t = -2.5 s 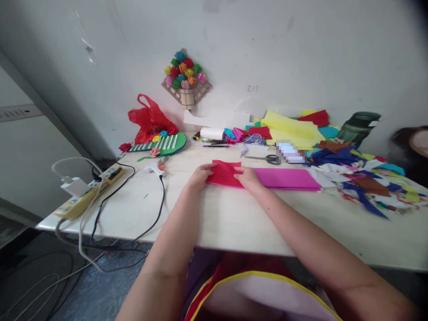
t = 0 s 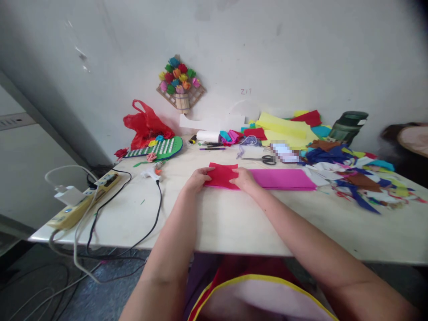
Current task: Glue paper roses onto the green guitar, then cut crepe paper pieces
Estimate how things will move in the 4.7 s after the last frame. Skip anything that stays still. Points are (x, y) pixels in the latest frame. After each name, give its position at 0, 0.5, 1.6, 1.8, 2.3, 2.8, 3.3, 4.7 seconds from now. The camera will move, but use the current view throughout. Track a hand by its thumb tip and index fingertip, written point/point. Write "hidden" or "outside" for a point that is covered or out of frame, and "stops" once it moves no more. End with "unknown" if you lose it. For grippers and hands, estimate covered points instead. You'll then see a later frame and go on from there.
left hand: (212, 181)/(216, 168) (212, 181)/(216, 169) (213, 180)/(215, 168) (212, 181)/(214, 169) (210, 182)/(207, 167) (226, 179)/(222, 171) (227, 180)/(221, 171) (206, 172)/(204, 174)
right hand: (230, 180)/(231, 170) (237, 170)/(238, 165) (220, 181)/(220, 171) unknown

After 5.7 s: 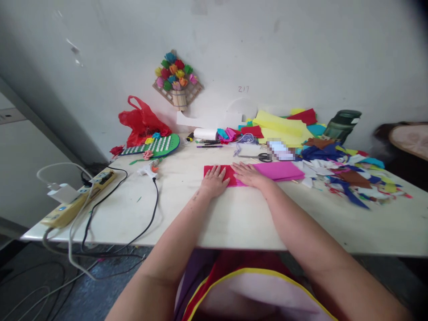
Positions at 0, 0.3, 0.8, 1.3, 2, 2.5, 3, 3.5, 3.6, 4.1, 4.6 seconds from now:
black-handled scissors: (258, 157) (258, 157) (258, 157) (258, 157) (258, 157) (257, 154) (268, 148) (256, 153) (260, 152) (258, 146) (246, 159)
right hand: (234, 175)/(231, 166) (236, 169)/(235, 161) (228, 175)/(228, 166) (228, 175)/(228, 167) (252, 156)/(249, 154) (266, 155)/(260, 155) (267, 154)/(267, 151) (258, 158)/(254, 155) (263, 155)/(259, 154) (257, 152)/(257, 147) (247, 167)/(246, 160)

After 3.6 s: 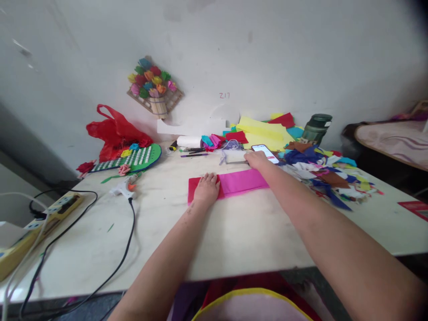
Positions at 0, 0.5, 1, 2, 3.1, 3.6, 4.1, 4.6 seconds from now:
red crepe paper piece: (205, 187) (205, 187) (205, 187) (200, 183) (198, 179) stops
long pink crepe paper strip: (243, 181) (243, 181) (243, 181) (234, 174) (229, 167) (232, 168) (236, 170) (235, 173)
black-handled scissors: (244, 161) (241, 158) (230, 173) (219, 159) (229, 169) (233, 183) (242, 192) (250, 201)
left hand: (218, 182)/(216, 176) (219, 182)/(217, 176) (219, 181)/(216, 176) (213, 177)/(210, 171) (212, 172)/(206, 164) (213, 172)/(209, 171) (210, 174)/(208, 173) (211, 180)/(211, 180)
right hand: (249, 162)/(245, 161) (242, 159)/(242, 154) (234, 176)/(232, 168) (227, 163)/(222, 157) (223, 165)/(228, 168) (225, 175)/(227, 180) (224, 180)/(229, 187) (236, 186)/(241, 196)

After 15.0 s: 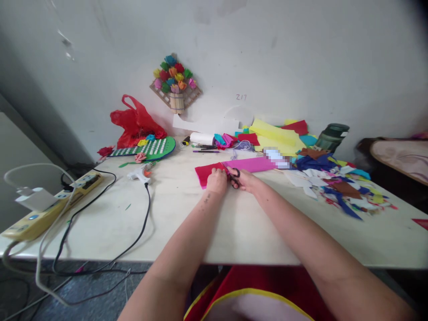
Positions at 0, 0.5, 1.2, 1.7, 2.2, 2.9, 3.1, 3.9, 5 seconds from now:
black-handled scissors: (231, 176) (232, 176) (231, 174) (232, 175) (234, 177) (234, 177) (234, 176) (235, 171) (237, 167)
left hand: (224, 176)/(224, 174) (224, 177)/(224, 175) (224, 176)/(224, 174) (225, 176)/(225, 174) (229, 174)/(226, 169) (219, 168)/(213, 165) (218, 169)/(210, 164) (220, 163)/(218, 164) (223, 161)/(223, 161)

